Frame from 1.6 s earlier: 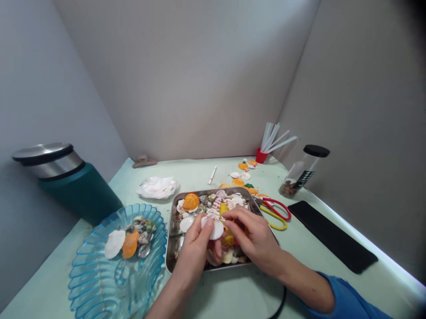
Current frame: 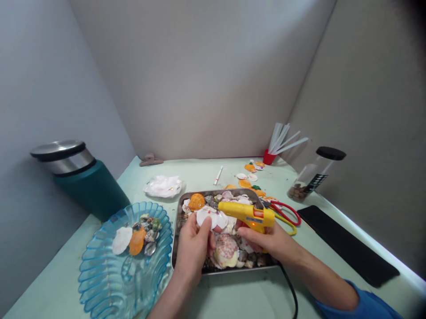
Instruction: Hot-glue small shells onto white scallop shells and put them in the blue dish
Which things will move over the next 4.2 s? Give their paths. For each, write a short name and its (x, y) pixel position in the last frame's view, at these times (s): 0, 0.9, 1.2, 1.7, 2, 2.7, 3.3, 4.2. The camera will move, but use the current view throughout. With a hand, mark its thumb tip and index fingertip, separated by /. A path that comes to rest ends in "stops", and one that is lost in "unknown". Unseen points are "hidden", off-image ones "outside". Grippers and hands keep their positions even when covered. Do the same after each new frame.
right hand: (237, 230)/(239, 230) (236, 233)/(232, 226) (236, 232)/(232, 224) (236, 231)/(232, 223) (236, 231)/(230, 220) (236, 233)/(231, 224) stops

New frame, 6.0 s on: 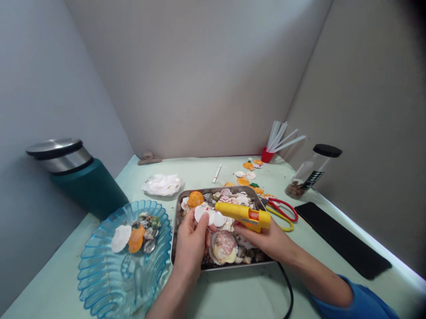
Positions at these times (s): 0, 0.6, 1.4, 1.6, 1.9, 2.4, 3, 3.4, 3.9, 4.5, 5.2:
yellow hot glue gun: (246, 214) (246, 215) (247, 214) (243, 214) (238, 226) (233, 245) stops
white scallop shell with red spot: (204, 214) (202, 213) (204, 214) (201, 213) (203, 215) (209, 217) (213, 229) (211, 233) (212, 235) (212, 225) (214, 226)
left hand: (210, 213)/(207, 216) (208, 213)/(207, 216) (210, 214)/(208, 219) (206, 213)/(204, 219) (209, 214)/(206, 219) (215, 215)/(211, 221) (203, 209)/(211, 228) (201, 210)/(209, 229) (203, 211)/(207, 230) (204, 210)/(215, 217) (210, 213)/(217, 220)
right hand: (234, 228)/(229, 221) (234, 228)/(229, 219) (237, 225)/(233, 222) (247, 224)/(245, 220) (250, 233)/(241, 220) (225, 208)/(229, 218) (221, 219)/(234, 233) (219, 224)/(231, 240) (221, 225)/(235, 243) (224, 228)/(220, 231) (225, 223)/(224, 228)

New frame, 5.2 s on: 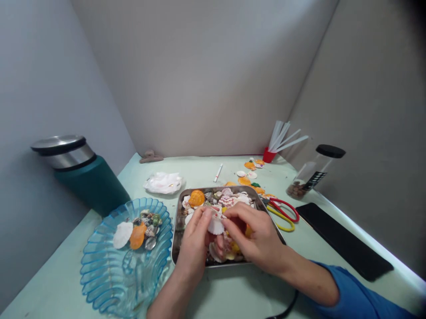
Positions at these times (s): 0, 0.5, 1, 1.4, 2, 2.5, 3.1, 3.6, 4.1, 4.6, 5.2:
yellow hot glue gun: (238, 242) (238, 242) (238, 242) (238, 242) (236, 232) (241, 222) (243, 231) stops
white scallop shell with red spot: (216, 224) (215, 222) (216, 223) (216, 222) (199, 212) (200, 212) (208, 220) (211, 220) (214, 220) (215, 213) hidden
left hand: (211, 211)/(219, 219) (218, 213)/(221, 213) (220, 213)/(222, 223) (219, 214)/(222, 224) (205, 208)/(206, 211) (207, 209)/(205, 209) (209, 212)/(212, 207) (204, 204)/(222, 206) (214, 213)/(217, 205) (215, 210)/(215, 202) (241, 237)/(238, 254)
right hand: (227, 221)/(225, 226) (226, 214)/(229, 224) (226, 215)/(231, 226) (227, 214)/(231, 225) (245, 240)/(246, 225) (258, 231)/(254, 221) (236, 213)/(230, 204) (223, 216)/(222, 220) (221, 213)/(225, 220) (224, 205)/(227, 213) (227, 197)/(222, 197)

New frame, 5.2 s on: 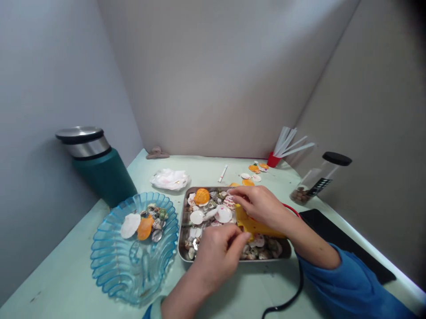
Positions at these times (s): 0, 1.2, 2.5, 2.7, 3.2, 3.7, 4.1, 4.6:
white scallop shell with red spot: hidden (177, 217) (125, 256) stops
tiny shell: hidden hidden hidden hidden hidden hidden (223, 205) (212, 207)
left hand: (247, 234)/(244, 250) (265, 268)/(254, 280) (266, 270)/(252, 275) (272, 275)/(254, 279) (192, 201)/(197, 195) (197, 203)/(201, 199) (224, 211)/(221, 206) (215, 211)/(215, 210)
right hand: (234, 196)/(228, 196) (175, 211)/(171, 214) (159, 212)/(161, 213) (198, 196)/(193, 200) (224, 227)/(220, 230) (218, 207)/(216, 211) (226, 203)/(227, 206) (228, 199)/(231, 201)

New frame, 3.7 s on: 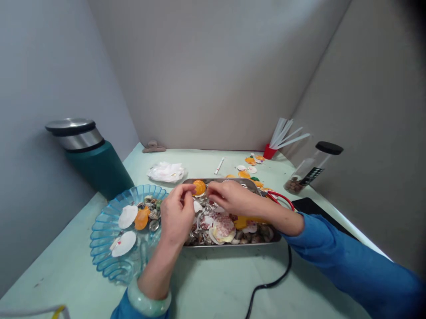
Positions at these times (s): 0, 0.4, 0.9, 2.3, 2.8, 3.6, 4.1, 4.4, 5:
tiny shell: hidden (217, 194) (206, 196) (212, 196) (212, 197) (215, 198) (215, 196) (216, 199) (217, 199)
left hand: (191, 193)/(196, 189) (217, 199)/(215, 195) (209, 200)/(209, 199) (213, 195)/(210, 198) (211, 197)/(209, 195) (214, 197)/(215, 203) (211, 195)/(220, 213) (213, 201)/(216, 220) (215, 202)/(212, 220)
right hand: (212, 197)/(210, 200) (219, 192)/(220, 195) (221, 188)/(224, 190) (220, 198)/(217, 198) (220, 201)/(216, 199) (219, 199)/(218, 201) (218, 196)/(220, 201) stops

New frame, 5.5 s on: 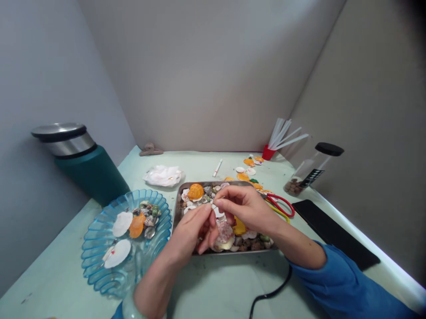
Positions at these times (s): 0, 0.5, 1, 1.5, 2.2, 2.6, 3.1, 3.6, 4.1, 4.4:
white scallop shell with pink hinge: (218, 211) (218, 211) (218, 211) (216, 213) (209, 201) (214, 208) stops
tiny shell: (212, 203) (202, 199) (199, 198) (195, 197) (197, 196) (202, 197) (204, 198) hidden hidden hidden
left hand: (211, 205)/(213, 225) (203, 196)/(213, 216) (200, 198)/(205, 211) (194, 196)/(198, 212) (196, 196)/(201, 209) (201, 202)/(201, 215) (205, 201)/(208, 205) (211, 202)/(212, 197) (211, 201)/(213, 203) (210, 202)/(210, 208)
right hand: (215, 204)/(216, 207) (218, 199)/(218, 204) (221, 195)/(219, 196) (220, 208)/(218, 203) (219, 196)/(217, 197) (222, 203)/(218, 204) (219, 204)/(216, 199) (222, 197)/(223, 203) stops

